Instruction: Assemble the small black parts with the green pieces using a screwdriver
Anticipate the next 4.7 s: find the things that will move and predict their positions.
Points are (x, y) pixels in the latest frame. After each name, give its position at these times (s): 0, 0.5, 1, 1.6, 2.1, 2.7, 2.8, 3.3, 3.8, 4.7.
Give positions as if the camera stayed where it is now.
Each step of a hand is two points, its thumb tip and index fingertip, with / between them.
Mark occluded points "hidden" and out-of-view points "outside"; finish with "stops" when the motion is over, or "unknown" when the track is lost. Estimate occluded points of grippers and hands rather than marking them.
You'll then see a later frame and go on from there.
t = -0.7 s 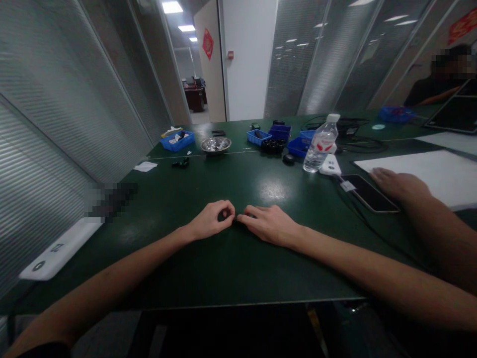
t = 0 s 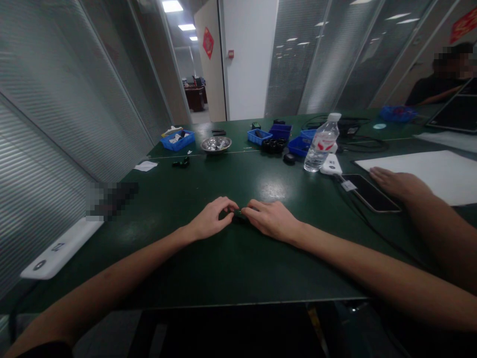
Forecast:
small black plastic part: (236, 216) (237, 218) (237, 218) (239, 221) (194, 181) (163, 179) stops
tiny green piece: hidden hidden (236, 213) (235, 213) (235, 212) (235, 212) (235, 212) (236, 211) (199, 180) hidden
left hand: (233, 215)/(239, 211) (233, 215)/(240, 214) (232, 214)/(238, 214) (237, 227)/(240, 220) (194, 184)/(194, 181) (169, 178)/(166, 174) (181, 177)/(181, 172) (236, 215)/(239, 211) (198, 182)/(196, 180) (166, 179)/(164, 179)

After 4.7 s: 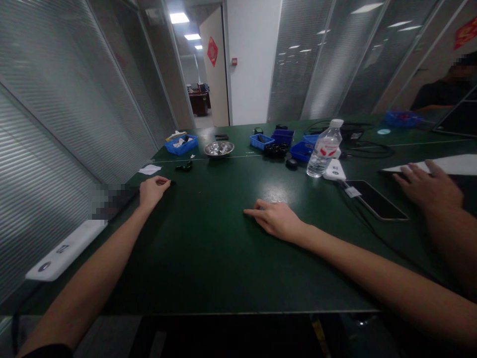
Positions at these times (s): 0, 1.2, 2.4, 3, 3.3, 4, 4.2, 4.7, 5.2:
small black plastic part: (171, 184) (171, 184) (171, 184) (171, 184) (171, 184) (171, 184) (171, 184) (166, 183) (229, 204)
left hand: (170, 183)/(168, 183) (166, 183)/(165, 184) (169, 183)/(170, 181) (165, 183)/(168, 183) (165, 183)/(167, 184) (165, 183)/(166, 183) (164, 183)/(165, 183) (166, 185)/(166, 183) (226, 208)/(226, 204)

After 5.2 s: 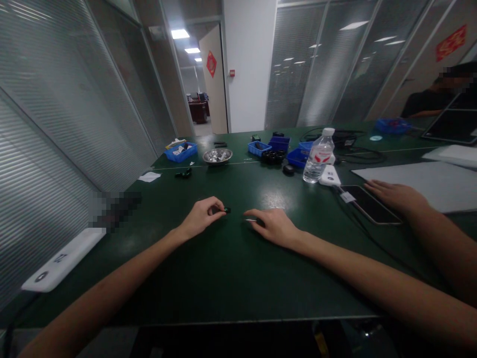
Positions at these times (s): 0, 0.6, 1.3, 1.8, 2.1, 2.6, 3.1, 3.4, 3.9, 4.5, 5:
small black plastic part: (227, 211) (239, 230) (238, 230) (240, 227) (240, 227) (239, 227) (240, 228) (240, 227) (238, 225) (238, 224) (238, 229)
tiny green piece: (227, 210) (239, 230) (239, 230) (241, 229) hidden hidden hidden hidden hidden (239, 224) (239, 227)
small thin screwdriver: (253, 221) (255, 230) (255, 230) (255, 226) stops
left hand: (224, 215)/(224, 211) (237, 237)/(239, 225) (237, 238)/(241, 229) (237, 237)/(239, 224) (237, 235)/(237, 229) (234, 233)/(239, 223) (236, 235)/(238, 227) (235, 234)/(238, 226) (233, 230)/(237, 221) (236, 232)/(236, 228) (238, 237)/(241, 229)
right hand: (251, 223)/(245, 215) (247, 238)/(243, 229) (248, 241)/(244, 229) (245, 233)/(242, 231) (245, 234)/(245, 229) (244, 232)/(242, 227) (245, 237)/(243, 225) (245, 236)/(241, 225) (245, 228)/(243, 228) (245, 227)/(243, 224) (245, 233)/(241, 228)

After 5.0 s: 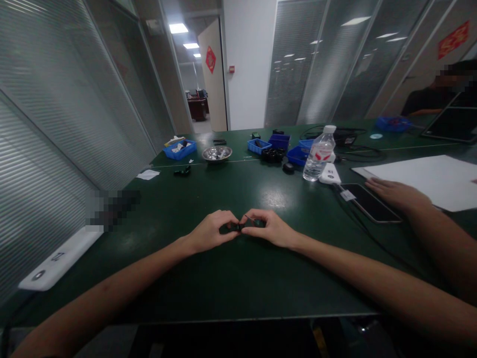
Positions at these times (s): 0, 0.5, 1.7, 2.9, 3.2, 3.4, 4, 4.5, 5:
small thin screwdriver: (254, 222) (254, 222) (248, 226) stops

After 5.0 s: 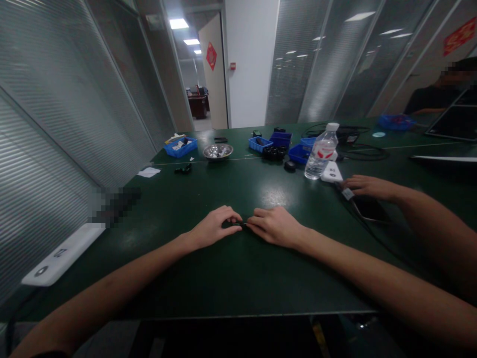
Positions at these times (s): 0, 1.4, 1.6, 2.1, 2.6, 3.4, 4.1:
small black plastic part: (241, 225) (238, 223) (238, 223) (238, 223) (240, 223) (167, 186) (162, 187)
left hand: (241, 230)/(242, 223) (230, 215)/(234, 215) (230, 217)/(235, 216) (230, 221)/(236, 215) (237, 226)/(239, 222) (170, 186)/(167, 186) (203, 195)/(206, 193)
right hand: (251, 227)/(249, 225) (252, 226)/(250, 223) (252, 225)/(251, 224) (252, 225)/(250, 223) (258, 210)/(252, 222) (259, 216)/(254, 223) (256, 217)/(260, 228)

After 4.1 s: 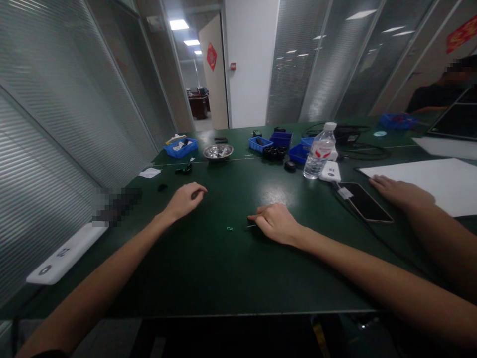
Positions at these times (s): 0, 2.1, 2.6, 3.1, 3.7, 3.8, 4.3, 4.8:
left hand: (202, 194)/(206, 193) (162, 185)/(160, 185) (161, 186)/(160, 186) (161, 186)/(161, 187) (160, 186)/(159, 186) (159, 186)/(159, 186) (164, 189)/(163, 188) (162, 190)/(164, 188)

